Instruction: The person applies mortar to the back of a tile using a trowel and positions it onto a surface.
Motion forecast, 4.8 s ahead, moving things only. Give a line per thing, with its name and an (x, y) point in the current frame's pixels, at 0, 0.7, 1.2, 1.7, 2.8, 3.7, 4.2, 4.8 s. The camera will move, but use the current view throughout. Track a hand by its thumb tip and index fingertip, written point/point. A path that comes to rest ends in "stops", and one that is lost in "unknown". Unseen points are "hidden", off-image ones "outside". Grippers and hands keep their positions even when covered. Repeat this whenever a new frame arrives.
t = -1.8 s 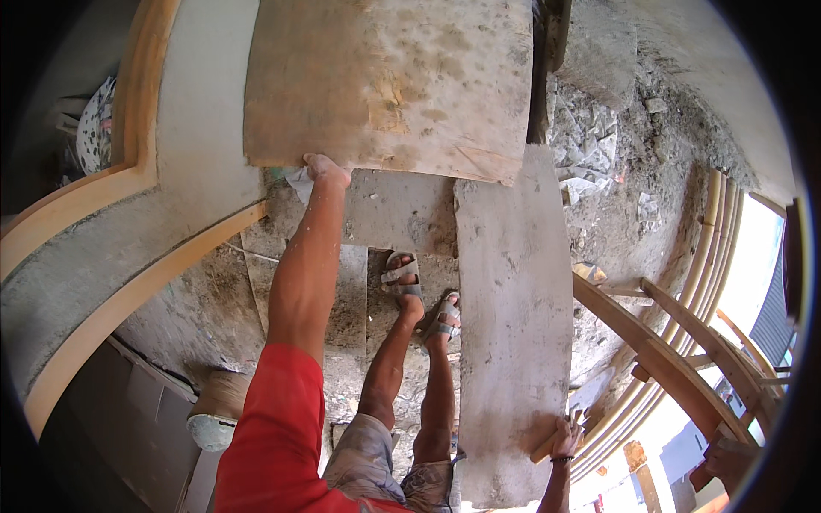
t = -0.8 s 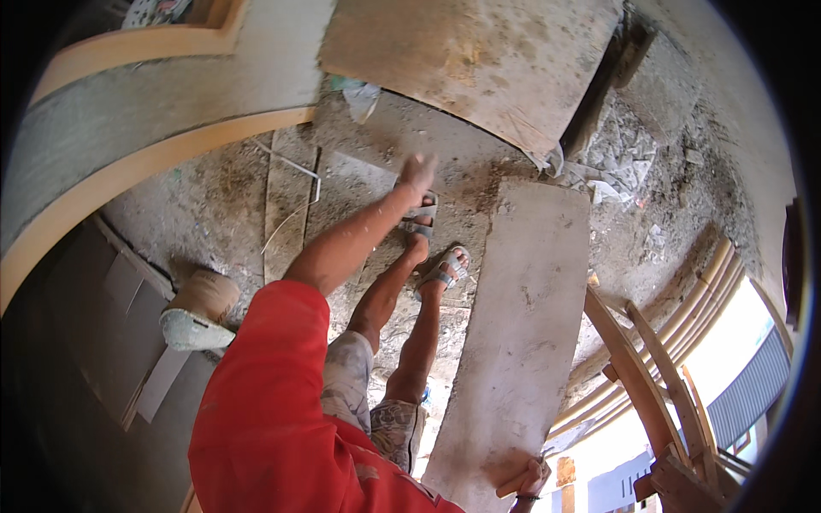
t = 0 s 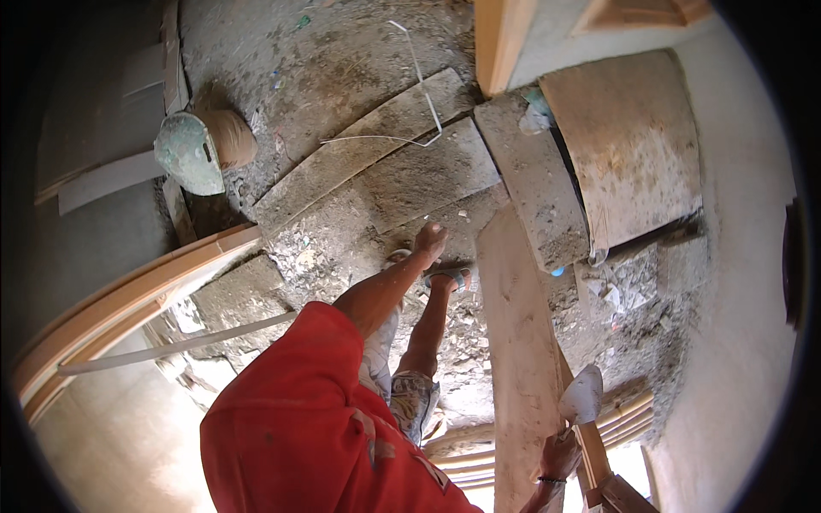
long pale tile: (523, 353) (517, 297) (519, 295) (522, 306) (479, 338) (268, 426) (237, 438) (226, 436)
pointed metal trowel: (580, 400) (588, 310) (588, 310) (589, 293) (524, 315) (190, 417) (199, 430) (192, 424)
mortar-covered tile with white end: (426, 176) (426, 176) (429, 180) (411, 189) (322, 420) (259, 491) (288, 494) (308, 489)
left hand: (447, 230)/(437, 226) (386, 217)/(376, 222) (388, 214)/(375, 223) (383, 227)/(387, 226) (330, 443)/(331, 436) (282, 500)/(278, 493) (305, 503)/(305, 499) (317, 501)/(317, 498)
right hand: (558, 438)/(563, 438) (575, 349)/(581, 359) (573, 356)/(578, 360) (578, 347)/(589, 347) (534, 349)/(553, 334) (217, 445)/(210, 435) (208, 441)/(200, 432) (203, 435)/(198, 427)

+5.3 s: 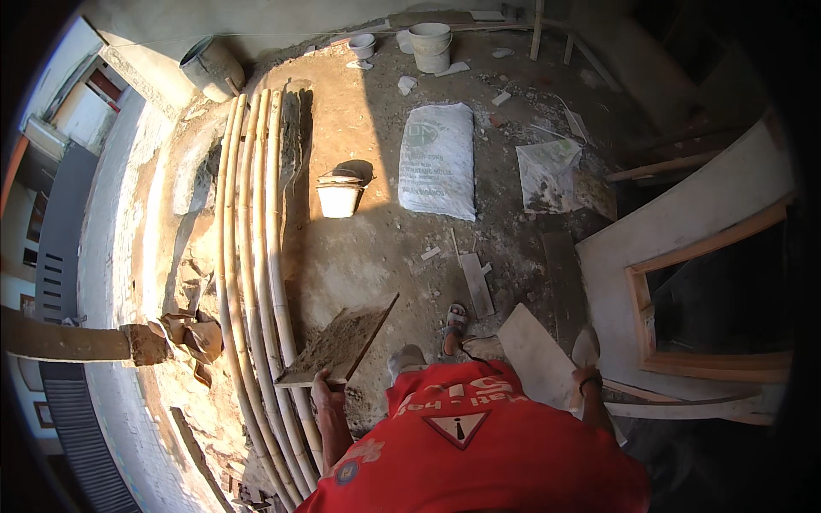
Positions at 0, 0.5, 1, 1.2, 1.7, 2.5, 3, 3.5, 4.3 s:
long pale tile: (545, 366) (523, 253) (479, 144) (466, 121) (434, 45) outside outside (408, 2) outside
pointed metal trowel: (585, 350) (575, 246) (534, 135) (514, 104) (459, 31) outside outside outside (344, 5)
mortar-covered tile with white end: (339, 344) (332, 201) (313, 118) (315, 101) (318, 63) (331, 41) (337, 24) (345, 15) (331, 22)
left hand: (324, 371)/(324, 369) (318, 229)/(317, 229) (300, 134)/(299, 134) (302, 114)/(303, 114) (315, 70)/(305, 72) (325, 43)/(325, 47) (334, 20)/(334, 25) (343, 8)/(344, 12) (337, 20)/(338, 22)
right hand: (578, 371)/(582, 375) (568, 268)/(574, 275) (524, 150)/(536, 160) (508, 119)/(519, 126) (460, 37)/(467, 40) outside outside outside outside/(352, 1)

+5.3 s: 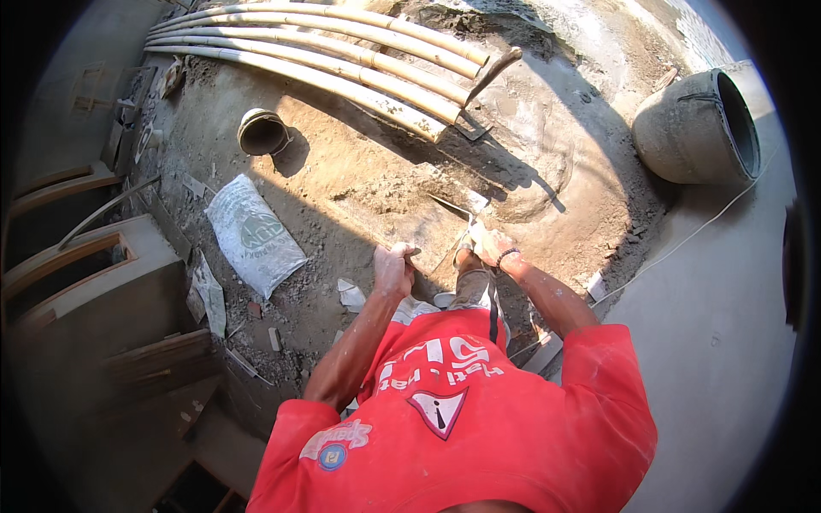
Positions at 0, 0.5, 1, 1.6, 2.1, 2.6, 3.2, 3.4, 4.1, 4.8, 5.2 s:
pointed metal trowel: (455, 210) (456, 244) (478, 177) (476, 197) (496, 155) (444, 213) (476, 205) (462, 243) (462, 239) (455, 204) (454, 200)
mortar-covered tile with white end: (410, 215) (420, 207) (426, 209) (439, 205) (427, 203) (432, 207) (442, 224) (444, 220) (456, 227) (472, 227) (470, 222)
left hand: (407, 249)/(409, 241) (419, 246)/(420, 239) (412, 247)/(413, 233) (426, 240)/(423, 231) (426, 235)/(419, 234) (435, 246)/(428, 237) (444, 260)/(438, 244) (445, 258)/(440, 240) (458, 272)/(454, 250) (474, 272)/(467, 248) (470, 267)/(463, 240)
right hand: (476, 243)/(479, 238) (504, 281)/(500, 268) (506, 214)/(510, 208) (514, 249)/(513, 234) (520, 207)/(523, 195) (501, 243)/(494, 236) (493, 218)/(495, 213) (499, 238)/(494, 230) (494, 235)/(495, 229) (494, 222)/(494, 217) (488, 219)/(489, 213)

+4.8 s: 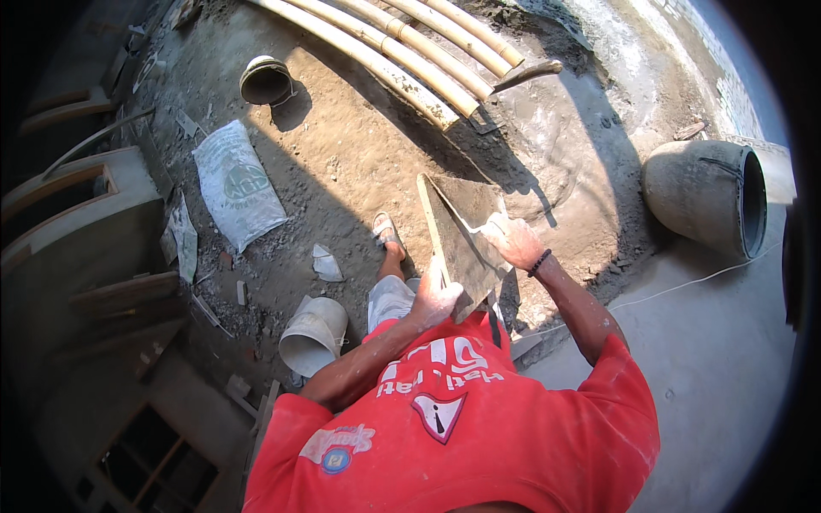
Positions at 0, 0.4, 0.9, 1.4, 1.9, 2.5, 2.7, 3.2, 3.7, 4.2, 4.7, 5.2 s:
pointed metal trowel: (452, 209) (451, 204) (490, 198) (480, 197) (481, 212) (453, 212) (494, 177) (440, 268) (438, 208) (434, 230) (475, 198) (494, 228)
mortar-covered tile with white end: (464, 237) (460, 236) (441, 250) (434, 258) (434, 261) (419, 242) (422, 247) (432, 229) (429, 228) (426, 244) (430, 239) (425, 236)
left hand: (456, 284)/(454, 258) (453, 279)/(452, 250) (434, 300)/(432, 268) (427, 312)/(422, 274) (424, 314)/(421, 279) (414, 306)/(408, 269) (410, 315)/(405, 273) (423, 280)/(419, 252) (425, 282)/(422, 248) (415, 294)/(412, 259) (410, 301)/(404, 260) (405, 297)/(397, 265)
right hand: (488, 238)/(488, 231) (481, 233)/(484, 225) (509, 216)/(512, 217) (503, 216)/(505, 214) (516, 239)/(515, 229) (498, 227)/(497, 222) (515, 194)/(519, 196) (498, 274)/(495, 267) (478, 230)/(479, 221) (478, 246)/(477, 239) (505, 226)/(505, 224) (523, 253)/(525, 248)

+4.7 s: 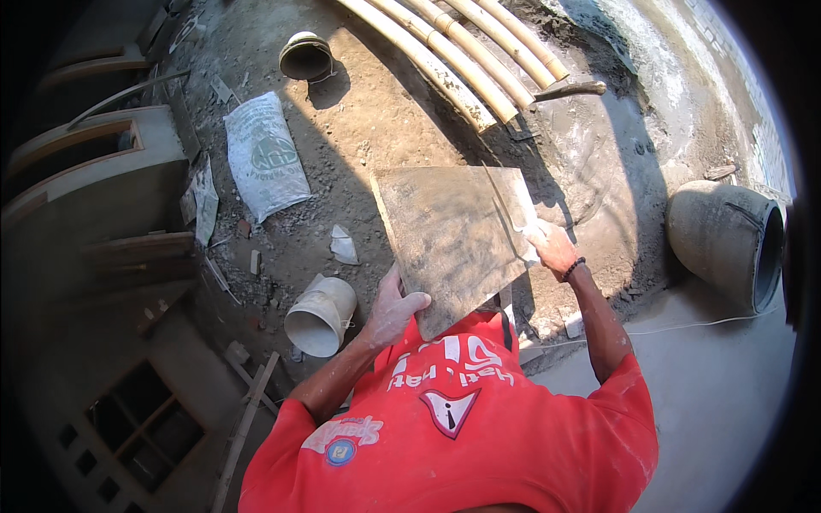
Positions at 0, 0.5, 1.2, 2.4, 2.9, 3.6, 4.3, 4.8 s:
pointed metal trowel: (503, 205) (516, 237) hidden (384, 236) (390, 170) (280, 98) (232, 52) (209, 31)
mortar-covered tile with white end: (452, 237) (448, 233) (369, 250) (395, 403) (383, 397) (383, 397) (383, 397) hidden
left hand: (425, 299)/(425, 258) (420, 294)/(417, 262) (325, 332)/(323, 327) (362, 404)/(366, 401) (309, 272)/(312, 268) (281, 245)/(287, 245) (191, 162)/(199, 163) (205, 153)/(211, 154)
right hand: (528, 238)/(528, 235) (541, 267)/(544, 262) (507, 226)/(519, 233) (374, 235)/(391, 231) (406, 183)/(417, 181) (291, 101)/(300, 98) (259, 55)/(270, 51) (211, 33)/(215, 30)

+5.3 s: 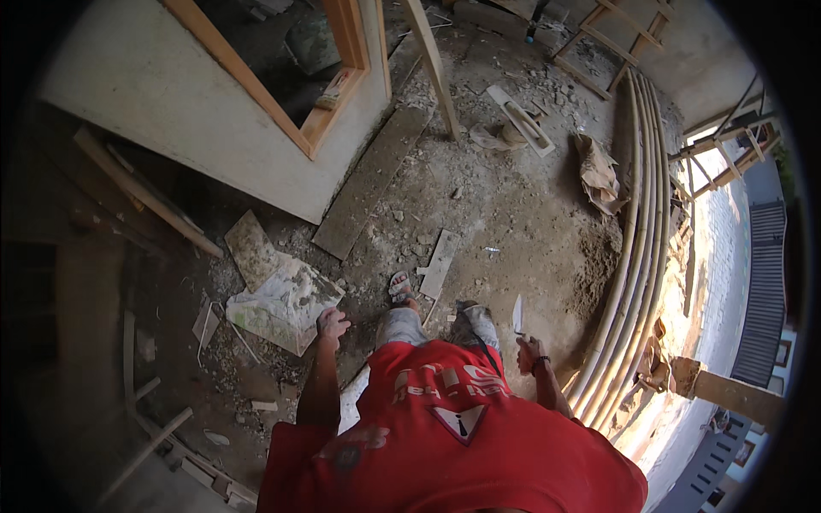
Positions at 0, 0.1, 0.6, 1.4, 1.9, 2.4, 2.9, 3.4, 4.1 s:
pointed metal trowel: (518, 317) (517, 276) (470, 215) (423, 278) (421, 269) (492, 225) (511, 340) (464, 362) (371, 427)
long dirt-covered tile: (371, 180) (371, 180) (371, 180) (360, 210) (366, 196) (399, 156) (378, 166) (399, 220) (527, 352)
left hand: (335, 313)/(331, 310) (329, 287)/(325, 283) (349, 295)/(350, 297) (317, 249)/(312, 259) (325, 249)/(327, 252) (376, 175)/(369, 183) (350, 125)/(352, 125) (440, 185)/(438, 175) (593, 501)/(595, 490)
right hand: (514, 339)/(518, 343) (518, 304)/(521, 308) (484, 234)/(484, 242) (432, 278)/(431, 293) (437, 278)/(435, 290) (501, 251)/(499, 256) (500, 351)/(497, 357) (444, 377)/(440, 380) (361, 416)/(355, 413)

